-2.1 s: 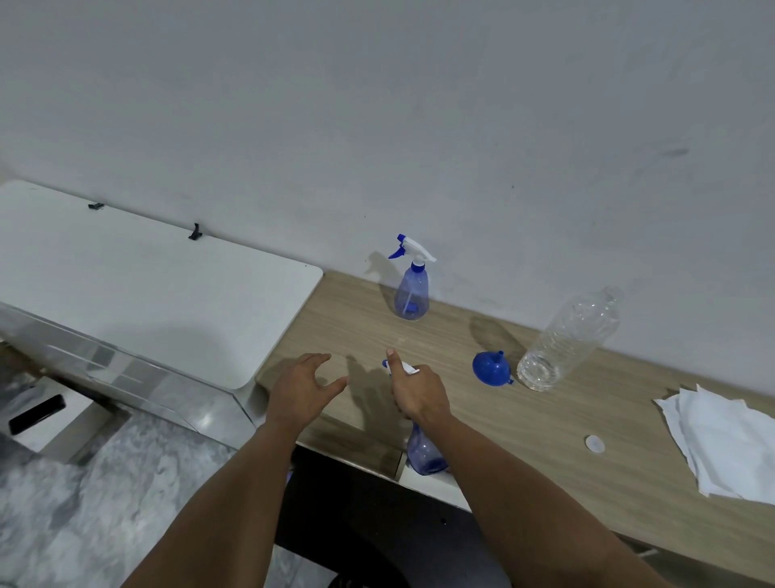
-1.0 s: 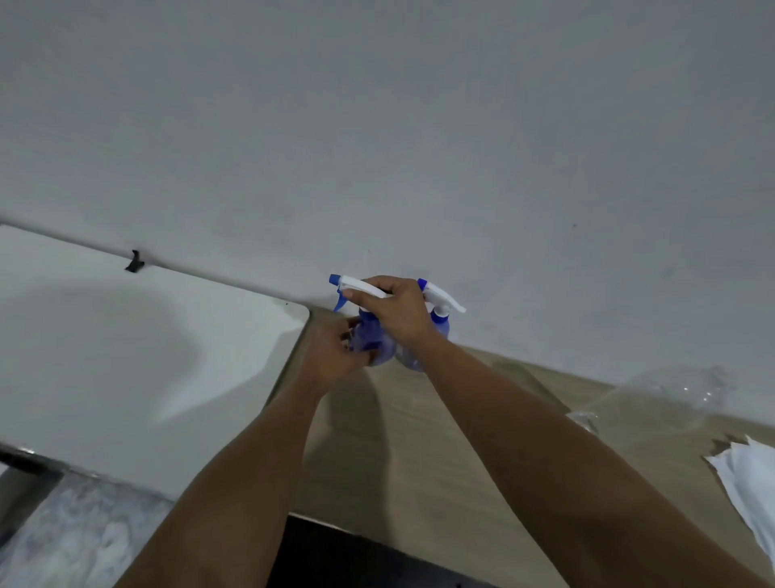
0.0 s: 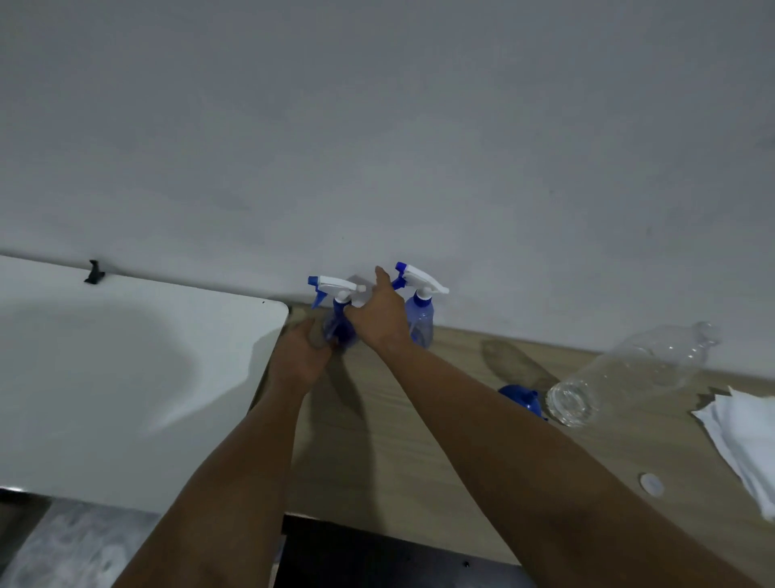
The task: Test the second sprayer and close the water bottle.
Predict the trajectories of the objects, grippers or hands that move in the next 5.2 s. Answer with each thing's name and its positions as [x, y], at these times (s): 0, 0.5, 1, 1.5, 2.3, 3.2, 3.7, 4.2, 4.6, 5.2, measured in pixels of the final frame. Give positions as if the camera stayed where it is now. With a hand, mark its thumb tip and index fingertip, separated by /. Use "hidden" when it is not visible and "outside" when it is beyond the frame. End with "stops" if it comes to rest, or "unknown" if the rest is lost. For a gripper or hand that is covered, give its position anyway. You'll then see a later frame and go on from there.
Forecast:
clear plastic water bottle: [632, 373] [632, 373] [632, 373] [637, 370] [633, 370] [630, 369] [631, 368] [658, 375] [628, 367] [597, 318]
white bottle cap: [651, 484] [651, 484] hidden hidden [749, 327] [750, 333] [755, 337] [732, 335] [696, 323] [653, 267]
blue funnel: [523, 399] [523, 399] [523, 399] [523, 399] [523, 399] [523, 399] [523, 399] [547, 402] [530, 406] [513, 348]
left hand: [331, 333]/[333, 339] [422, 373]/[403, 360] [655, 411]/[600, 350] [683, 401]/[631, 354] [679, 397]/[625, 352] [671, 399]/[621, 351] [674, 396]/[620, 353] [601, 429]/[549, 366] [549, 428]/[531, 388] [522, 367]/[510, 341]
right hand: [349, 300]/[378, 267] [464, 369]/[462, 373] [668, 475]/[653, 456] [657, 474]/[652, 459] [710, 332]/[720, 326] [691, 328]/[710, 326] [688, 325]/[708, 333] [641, 376]/[683, 337] [610, 388]/[638, 362] [580, 338]/[608, 313]

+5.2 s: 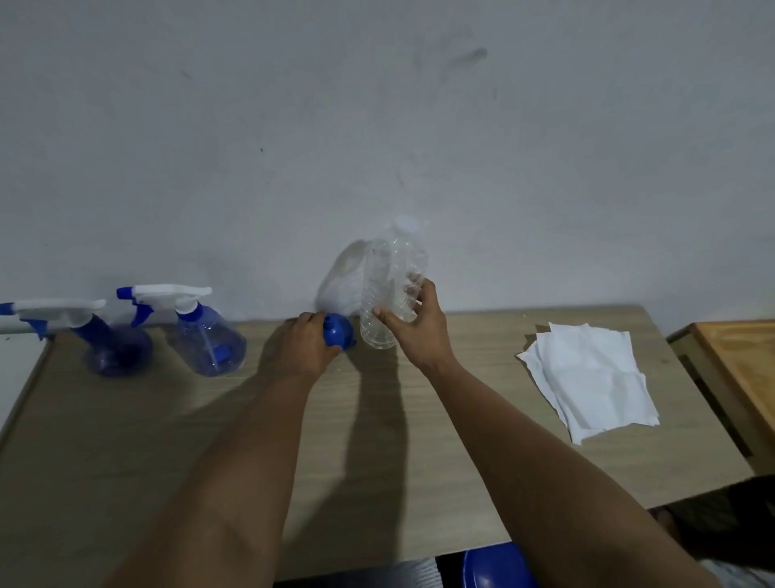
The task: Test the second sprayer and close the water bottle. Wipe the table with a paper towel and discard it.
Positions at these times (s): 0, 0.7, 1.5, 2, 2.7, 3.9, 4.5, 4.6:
white paper towel: [595, 379] [595, 379] [595, 379] [605, 380] [625, 385] [141, 436] [125, 449] [124, 449]
left hand: [338, 351]/[326, 324] [412, 396]/[390, 355] [595, 378]/[565, 367] [582, 376]/[574, 360] [595, 366]/[617, 348] [54, 450]/[60, 419] [16, 451]/[29, 443] [10, 450]/[27, 446]
right hand: [374, 312]/[407, 278] [470, 383]/[494, 351] [637, 374]/[636, 356] [643, 375]/[639, 359] [668, 370]/[663, 355] [204, 414]/[204, 401] [176, 434]/[184, 437] [176, 430]/[182, 435]

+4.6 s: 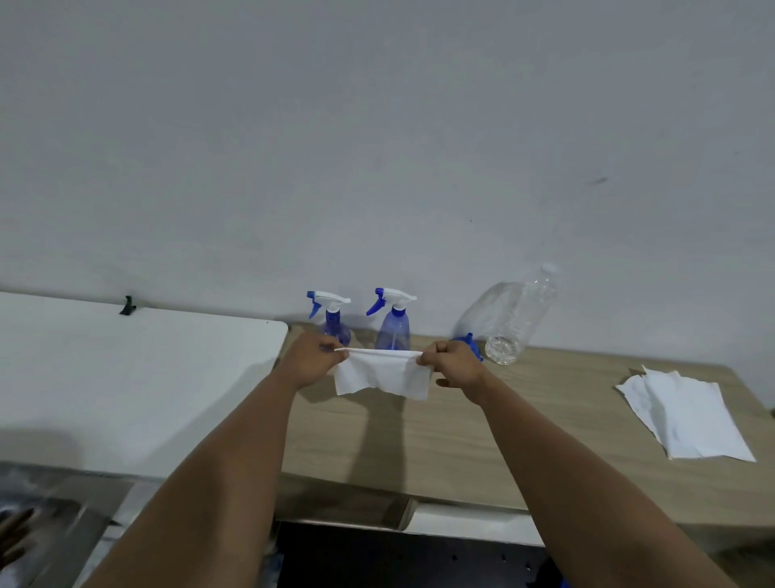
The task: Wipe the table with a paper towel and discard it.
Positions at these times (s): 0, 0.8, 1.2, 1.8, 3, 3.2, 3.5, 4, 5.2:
white paper towel: [381, 372] [339, 387] [345, 387] [414, 384] [517, 435] [451, 420] [355, 408] [290, 448] [595, 487]
left hand: [344, 353]/[346, 355] [312, 363]/[305, 355] [308, 360]/[291, 348] [341, 385]/[322, 373] [357, 409]/[336, 397] [312, 404]/[294, 391] [259, 399]/[244, 387] [248, 408]/[231, 398] [518, 408]/[494, 394]
right hand: [419, 361]/[422, 364] [371, 371]/[382, 361] [319, 398]/[328, 372] [391, 402]/[403, 373] [467, 433]/[508, 422] [399, 423]/[443, 408] [297, 419]/[344, 395] [253, 497]/[274, 440] [578, 539]/[585, 475]

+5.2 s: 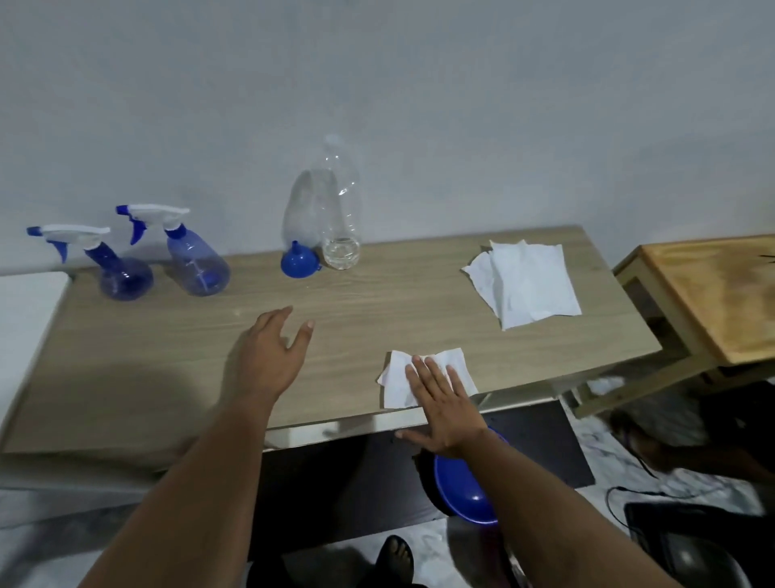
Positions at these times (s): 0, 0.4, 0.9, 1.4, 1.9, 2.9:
white paper towel: [426, 376] [486, 384] [569, 370] [657, 478] [723, 557] [637, 564]
left hand: [308, 323]/[291, 310] [351, 305]/[332, 292] [517, 300]/[502, 315] [654, 447]/[670, 410] [717, 521]/[737, 528] [633, 565]/[625, 547]
right hand: [399, 431]/[413, 368] [505, 400]/[479, 364] [572, 369]/[562, 356] [683, 478]/[688, 470] [753, 587]/outside outside

